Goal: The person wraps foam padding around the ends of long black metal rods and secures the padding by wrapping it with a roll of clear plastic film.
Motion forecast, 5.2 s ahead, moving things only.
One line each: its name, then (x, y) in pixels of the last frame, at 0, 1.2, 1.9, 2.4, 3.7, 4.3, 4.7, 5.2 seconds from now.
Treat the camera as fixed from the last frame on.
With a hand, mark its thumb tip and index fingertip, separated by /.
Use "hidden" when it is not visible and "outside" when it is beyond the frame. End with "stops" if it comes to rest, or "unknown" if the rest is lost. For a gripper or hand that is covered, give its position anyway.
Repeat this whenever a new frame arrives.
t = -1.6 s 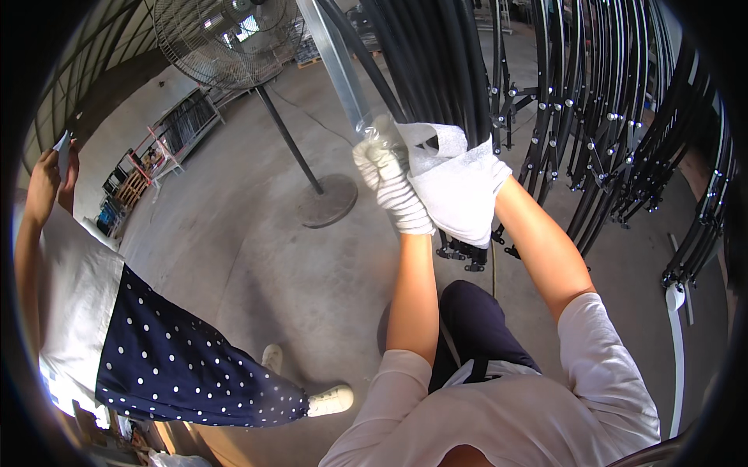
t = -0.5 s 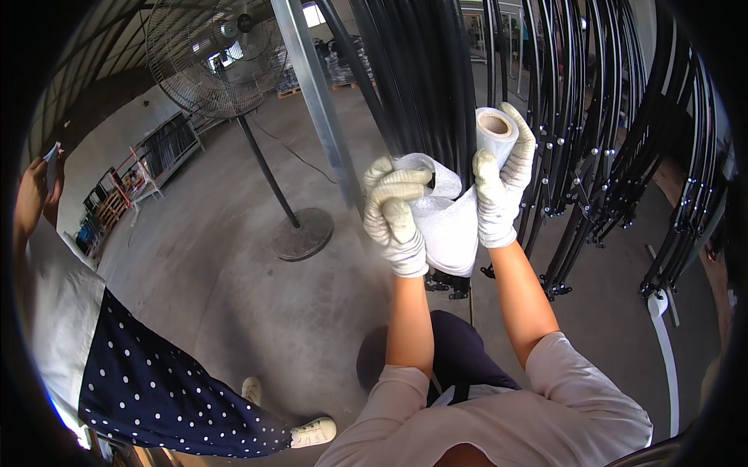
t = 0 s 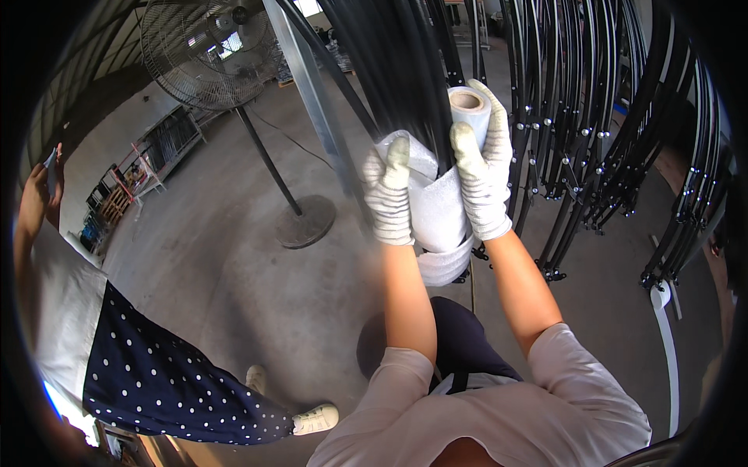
roll of clear plastic film: (469, 119) (392, 180) (375, 181) (367, 174) (407, 166) (416, 173) (411, 182) (377, 176)
white foam padding strip: (435, 210) (442, 168) (418, 191) (416, 192) (441, 178) (452, 163) (441, 163) (409, 164)
bundle of long black metal rods: (400, 76) (397, 80) (382, 89) (366, 88) (412, 84) (411, 36) (406, 54) (363, 69)
left hand: (396, 143)/(394, 134) (382, 182)/(396, 161) (359, 183)/(348, 140) (334, 167)/(354, 140) (406, 169)/(364, 125) (416, 189)/(390, 139) (405, 183)/(374, 153) (418, 179)/(360, 156)
right hand: (452, 125)/(477, 86) (401, 214)/(423, 155) (465, 255)/(468, 230) (397, 274)/(411, 266) (426, 235)/(418, 210) (411, 218)/(471, 169) (406, 213)/(453, 160) (407, 218)/(423, 163)

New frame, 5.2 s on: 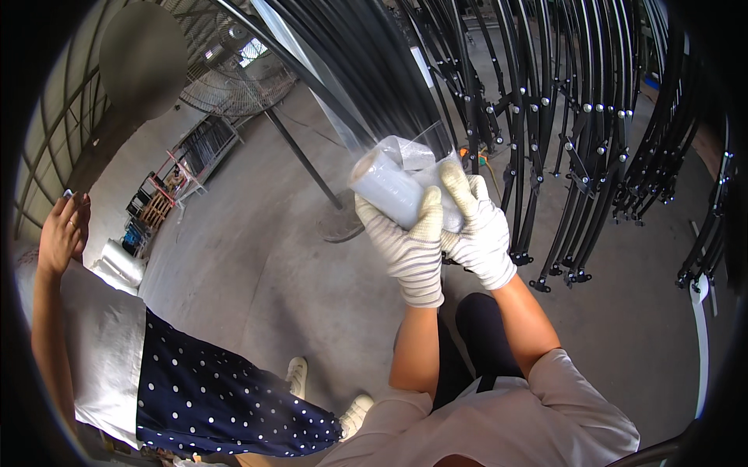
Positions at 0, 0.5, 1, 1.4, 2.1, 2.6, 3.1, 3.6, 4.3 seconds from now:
roll of clear plastic film: (392, 190) (366, 212) (372, 194) (372, 193) (348, 200) (349, 206) (349, 193) (342, 194) (355, 182)
white foam padding strip: (427, 173) (416, 190) (429, 192) (432, 192) (410, 213) (415, 226) (422, 206) (399, 199) (405, 195)
bundle of long black metal rods: (365, 76) (358, 82) (349, 66) (349, 57) (349, 74) (355, 83) (361, 96) (355, 98) (373, 96)
left hand: (434, 191)/(372, 170) (413, 208)/(353, 174) (404, 211)/(368, 165) (392, 206)/(374, 160) (378, 207)/(347, 165) (389, 209)/(336, 174) (368, 191)/(346, 167) (359, 195)/(345, 167) (357, 179)/(355, 149)
right hand: (429, 229)/(440, 171) (428, 226)/(431, 174) (434, 231)/(441, 174) (430, 219)/(438, 157) (420, 196)/(368, 172) (421, 193)/(365, 166) (420, 264)/(454, 168) (409, 222)/(389, 179) (424, 218)/(403, 173)

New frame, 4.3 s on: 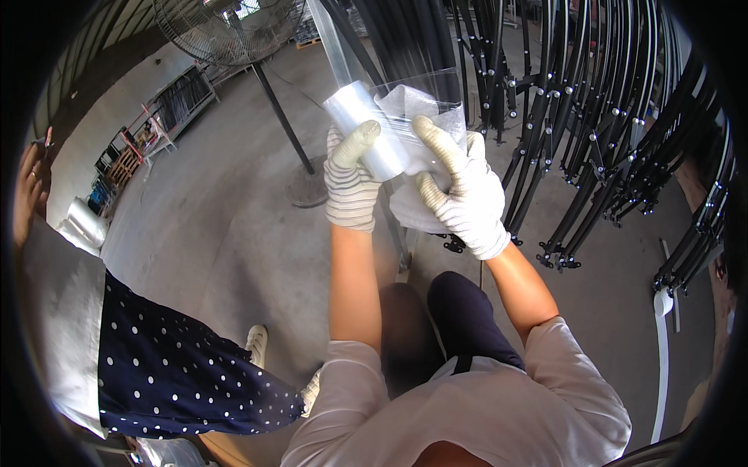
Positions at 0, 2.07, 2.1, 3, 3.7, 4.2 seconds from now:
roll of clear plastic film: (366, 131) hidden hidden (505, 103) (503, 112) (524, 119)
white foam padding strip: (418, 152) (424, 161) (422, 162) (438, 161) (431, 166) (470, 174)
bundle of long black metal rods: (404, 44) (432, 15) (432, 17) (444, 17) (405, 21) (433, 29)
left hand: (372, 126)/(369, 97) (410, 107)/(452, 106) (408, 107)/(450, 106) (451, 44)/(495, 61) (344, 70)/(391, 71) (498, 99)/(376, 66)
right hand: (433, 180)/(423, 128) (448, 160)/(477, 111) (443, 160)/(464, 114) (470, 156)/(462, 151) (479, 127)/(478, 80) (513, 135)/(501, 86)

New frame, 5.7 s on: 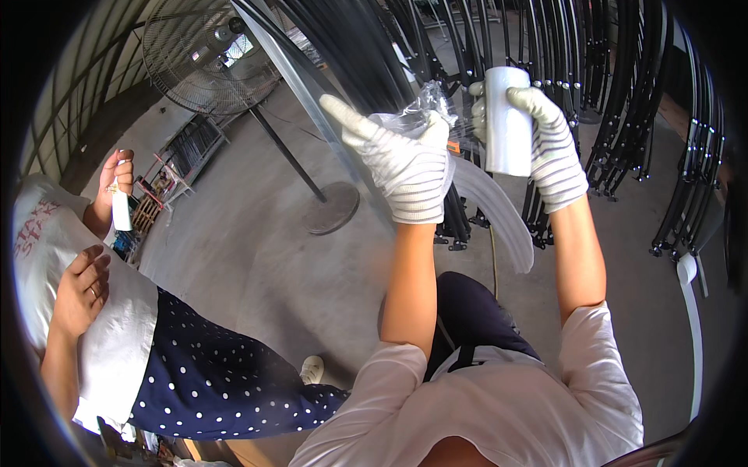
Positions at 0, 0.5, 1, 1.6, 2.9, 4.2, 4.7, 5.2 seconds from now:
roll of clear plastic film: (507, 121) (415, 148) (351, 146) (337, 174) hidden (451, 109) (484, 125) (474, 125)
white foam padding strip: (409, 124) (406, 144) (389, 212) (405, 187) (418, 166) (438, 178) (441, 194) (409, 192)
bundle of long black metal rods: (356, 61) (324, 58) (324, 63) (345, 68) (341, 55) (377, 53) (365, 68) (314, 68)
left hand: (434, 118)/(326, 106) (382, 115)/(313, 101) (294, 195)/(316, 139) (352, 182)/(338, 150) (402, 125)/(400, 118) (365, 94)/(423, 32) (330, 141)/(389, 34) (304, 136)/(358, 43)
right hand: (512, 95)/(481, 91) (395, 151)/(386, 100) (344, 168)/(350, 106) (368, 122)/(403, 68) (364, 108)/(325, 96) (429, 114)/(446, 95) (460, 133)/(477, 109) (450, 131)/(460, 104)

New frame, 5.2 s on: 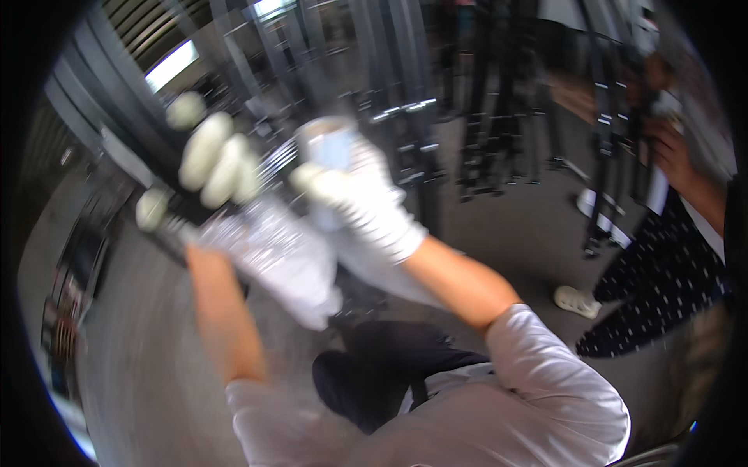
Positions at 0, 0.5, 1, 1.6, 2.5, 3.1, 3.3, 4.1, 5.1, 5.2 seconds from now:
roll of clear plastic film: (330, 161) (305, 222) (261, 250) (277, 257) (271, 232) (269, 231) (271, 230) (265, 231) (265, 236) (266, 238)
white foam padding strip: (280, 257) (277, 262) (209, 229) (277, 289) stops
bundle of long black metal rods: (146, 140) (143, 154) (142, 160) (182, 186) stops
left hand: (154, 227)/(190, 101) (165, 224)/(184, 124) (150, 198)/(169, 121) (308, 238)/(312, 194) (310, 327)/(308, 315) (353, 357)/(346, 343) (346, 362)/(340, 349) (351, 362)/(341, 347) (350, 364)/(342, 352) (349, 365)/(343, 353)
right hand: (306, 176)/(311, 144) (312, 264)/(290, 215) (282, 282)/(273, 232) (286, 298)/(285, 236) (271, 268)/(284, 205) (277, 277)/(283, 204) (276, 281)/(286, 188) (274, 271)/(278, 212) (277, 279)/(281, 218) (276, 280)/(282, 218)

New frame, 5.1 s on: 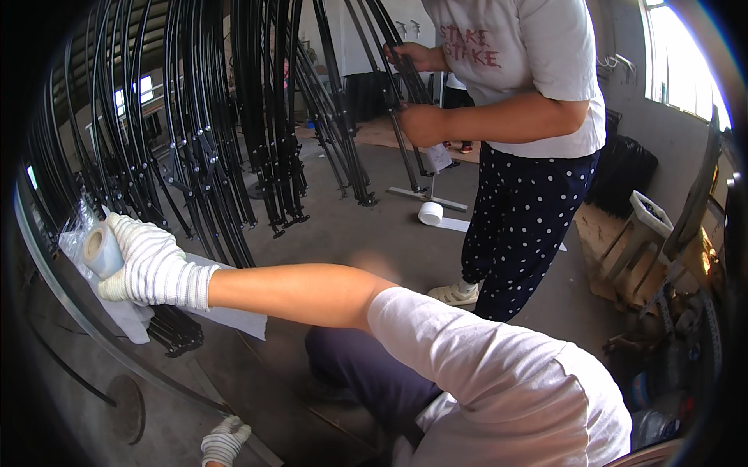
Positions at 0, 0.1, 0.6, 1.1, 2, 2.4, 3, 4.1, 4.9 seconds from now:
roll of clear plastic film: (103, 250) (103, 251) (101, 251) (102, 255) (131, 259) stops
left hand: (247, 429)/(236, 421) (246, 431)/(237, 422) (246, 448)/(232, 442) (249, 448)/(241, 444) (254, 444)/(242, 442) (254, 440)/(241, 437) (252, 446)/(244, 442) stops
right hand: (113, 288)/(115, 238) (111, 288)/(115, 237) (108, 292)/(113, 242) (105, 295)/(110, 231) (119, 251)/(109, 231) (127, 251)/(110, 231) (121, 260)/(110, 220) (120, 265)/(107, 222) (122, 269)/(106, 225)

